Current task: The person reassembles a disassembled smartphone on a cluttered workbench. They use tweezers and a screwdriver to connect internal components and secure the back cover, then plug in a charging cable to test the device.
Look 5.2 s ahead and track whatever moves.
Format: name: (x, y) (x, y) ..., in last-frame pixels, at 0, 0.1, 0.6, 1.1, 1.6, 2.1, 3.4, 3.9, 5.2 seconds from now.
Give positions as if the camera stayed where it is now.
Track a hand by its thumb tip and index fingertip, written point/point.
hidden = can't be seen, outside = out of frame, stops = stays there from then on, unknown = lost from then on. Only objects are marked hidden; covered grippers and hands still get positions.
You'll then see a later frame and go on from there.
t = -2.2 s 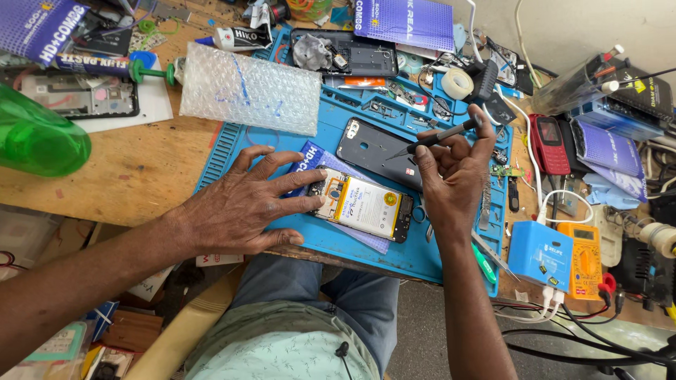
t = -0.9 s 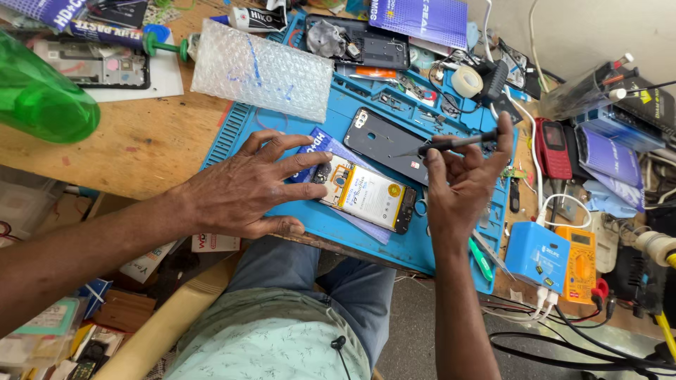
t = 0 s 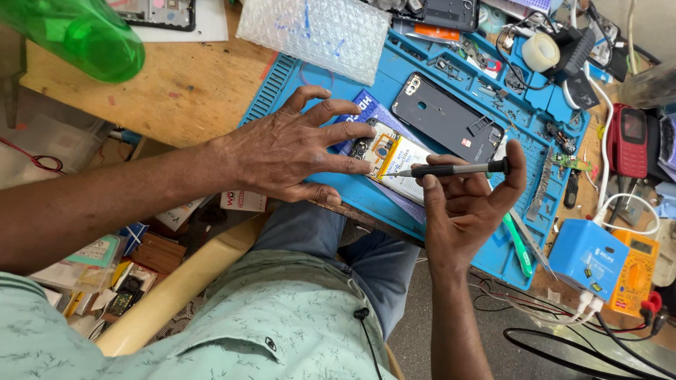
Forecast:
black and silver precision screwdriver: (454, 169) (450, 171) (443, 169) (442, 173) (406, 174) (420, 174) (426, 161) (425, 159) (521, 103)
left hand: (336, 212)/(364, 173) (336, 211)/(364, 175) (338, 209)/(364, 174) (337, 209)/(364, 173) (335, 208)/(364, 175) (338, 206)/(366, 172) (338, 197)/(371, 169) (337, 203)/(373, 171) (350, 173)/(373, 119)
right hand: (429, 177)/(513, 154) (425, 178)/(508, 155) (420, 177)/(498, 153) (418, 181)/(494, 160) (401, 185)/(431, 158) (398, 175)/(423, 140) (400, 170)/(428, 127) (395, 175)/(424, 131) (503, 101)/(585, 63)

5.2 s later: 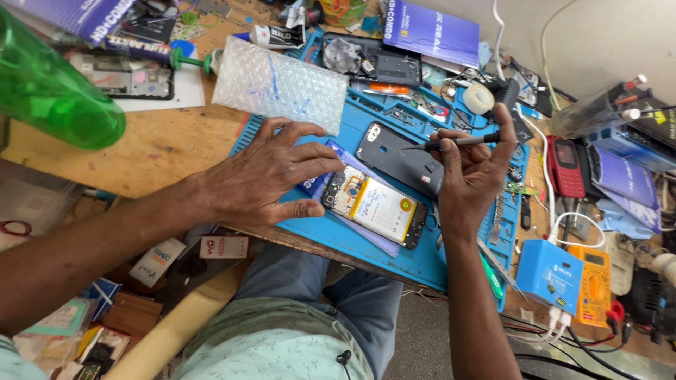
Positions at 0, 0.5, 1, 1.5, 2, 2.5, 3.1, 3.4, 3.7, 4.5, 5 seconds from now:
black and silver precision screwdriver: (459, 141) (456, 140) (430, 146) (396, 155) (387, 172) (385, 175) (352, 178) (360, 168) (351, 171) (409, 169) (443, 168)
left hand: (321, 214)/(338, 165) (322, 211)/(334, 167) (322, 219)/(335, 176) (321, 207)/(335, 173) (300, 195)/(330, 182) (300, 195)/(329, 182) (323, 219)/(346, 153) (321, 214)/(346, 154) (319, 214)/(351, 152) (331, 210)/(360, 155) (326, 210)/(359, 152)
right hand: (445, 141)/(501, 108) (440, 140)/(494, 106) (415, 148)/(475, 112) (385, 157)/(435, 115) (376, 175)/(421, 137) (373, 178)/(416, 142) (337, 181)/(339, 137) (342, 173)/(358, 134) (335, 183)/(330, 137) (351, 181)/(361, 131) (433, 163)/(421, 149)

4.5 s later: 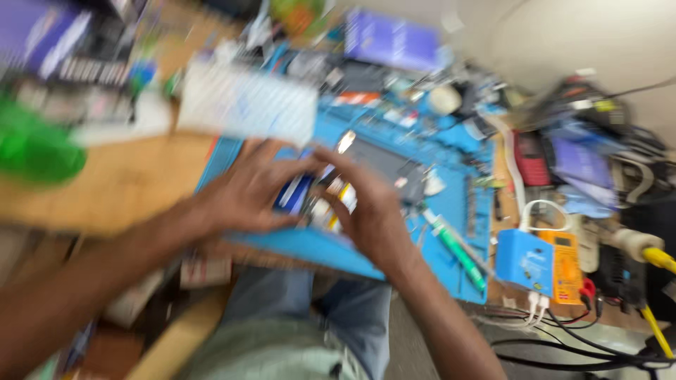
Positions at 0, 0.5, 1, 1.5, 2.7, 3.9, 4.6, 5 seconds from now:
black and silver precision screwdriver: (374, 174) (406, 169) (431, 169) (471, 150) (485, 120) (470, 120) (468, 126) (406, 165)
dark phone back cover: (382, 169) (382, 169) (365, 168) (359, 169) (357, 164) stops
left hand: (303, 222)/(326, 164) (297, 222)/(325, 161) (324, 154)/(337, 120) (322, 154)/(337, 127) (324, 127)/(334, 97) (322, 131)/(331, 101) (318, 147)/(317, 99) (320, 186)/(343, 96)
right hand: (318, 191)/(322, 141) (396, 165)/(383, 153) (413, 174)/(416, 169) (465, 141)/(450, 147) (468, 123)/(514, 90) (455, 120)/(495, 91) (468, 112)/(500, 94) (394, 157)/(429, 140)

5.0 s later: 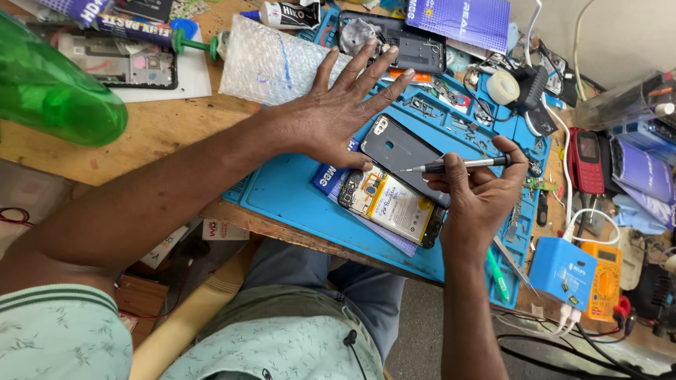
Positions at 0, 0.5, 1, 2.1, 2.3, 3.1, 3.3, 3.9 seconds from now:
black and silver precision screwdriver: (463, 164) (448, 166) (447, 166) (444, 174) (443, 172) (419, 164) (419, 160) (411, 158)
left hand: (361, 171)/(404, 76) (367, 176)/(406, 87) (368, 175)/(408, 91) (359, 160)/(373, 172) (360, 162)/(366, 174) (351, 158)/(367, 174) stops
right hand: (452, 154)/(495, 139) (438, 158)/(480, 145) (437, 158)/(479, 146) (431, 169)/(482, 153) (429, 168)/(479, 152) (414, 168)/(445, 136) (404, 153)/(434, 117) (410, 154)/(427, 115)

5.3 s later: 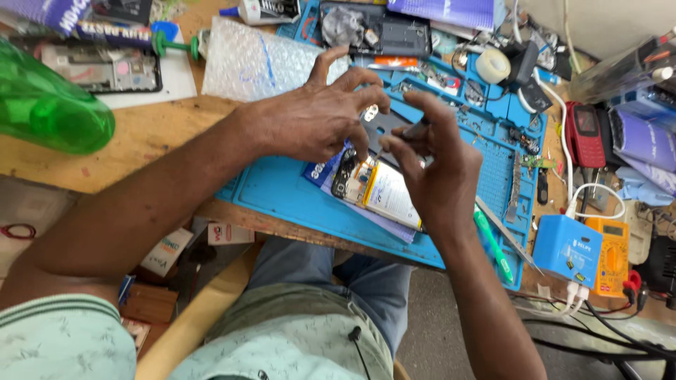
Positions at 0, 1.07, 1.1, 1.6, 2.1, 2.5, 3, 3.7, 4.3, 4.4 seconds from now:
black and silver precision screwdriver: (407, 133) (514, 240) (514, 240) (508, 243) (503, 243) (502, 246) (501, 248) (506, 226) (502, 215) (501, 223)
left hand: (340, 143)/(358, 162) (320, 206)/(344, 200) (322, 207)/(345, 199) (327, 213)/(354, 208) (336, 215)/(359, 201) (331, 211)/(369, 180) (342, 219)/(371, 172) (339, 201)/(370, 159) (418, 165)/(440, 141) (422, 165)/(448, 146)
right hand: (384, 142)/(410, 97) (508, 229)/(581, 227) (508, 229)/(581, 226) (507, 228)/(577, 222) (496, 227)/(562, 217) (496, 229)/(559, 215) (488, 228)/(551, 211) (476, 205)/(483, 195) (470, 190)/(473, 180) (471, 202)/(476, 189)

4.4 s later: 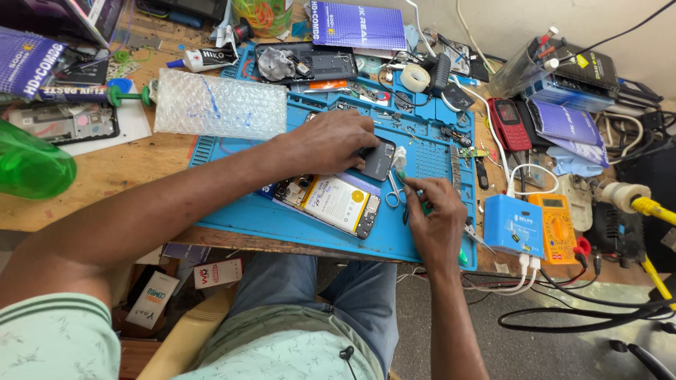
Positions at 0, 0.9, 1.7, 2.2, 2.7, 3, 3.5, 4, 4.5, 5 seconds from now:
black and silver precision screwdriver: (419, 195) (452, 219) stops
opened smartphone with exposed battery: (327, 201) (327, 201) (327, 201) (327, 201) (327, 201) (327, 201) (331, 200) (338, 210) (352, 204) (344, 202)
dark phone back cover: (369, 156) (330, 137) (322, 147) (340, 148) (353, 152) (328, 157) stops
small black SIM tray: (367, 151) (331, 101) (236, 120) stops
left hand: (360, 168)/(377, 148) (323, 94)/(332, 98) (229, 78)/(238, 74) (312, 116)/(312, 95) (310, 117)/(318, 117) (259, 176)/(278, 167) (285, 176)/(282, 148) (318, 173)/(320, 174) (328, 166)/(333, 164) (326, 162)/(331, 152)
right hand: (407, 190)/(407, 178) (348, 141)/(345, 133) (320, 127)/(322, 111) (390, 138)/(385, 127) (404, 135)/(400, 124) (359, 192)/(357, 163) (339, 233)/(352, 179) (355, 197)/(365, 160) (341, 156)/(341, 161) (352, 167)/(351, 155)

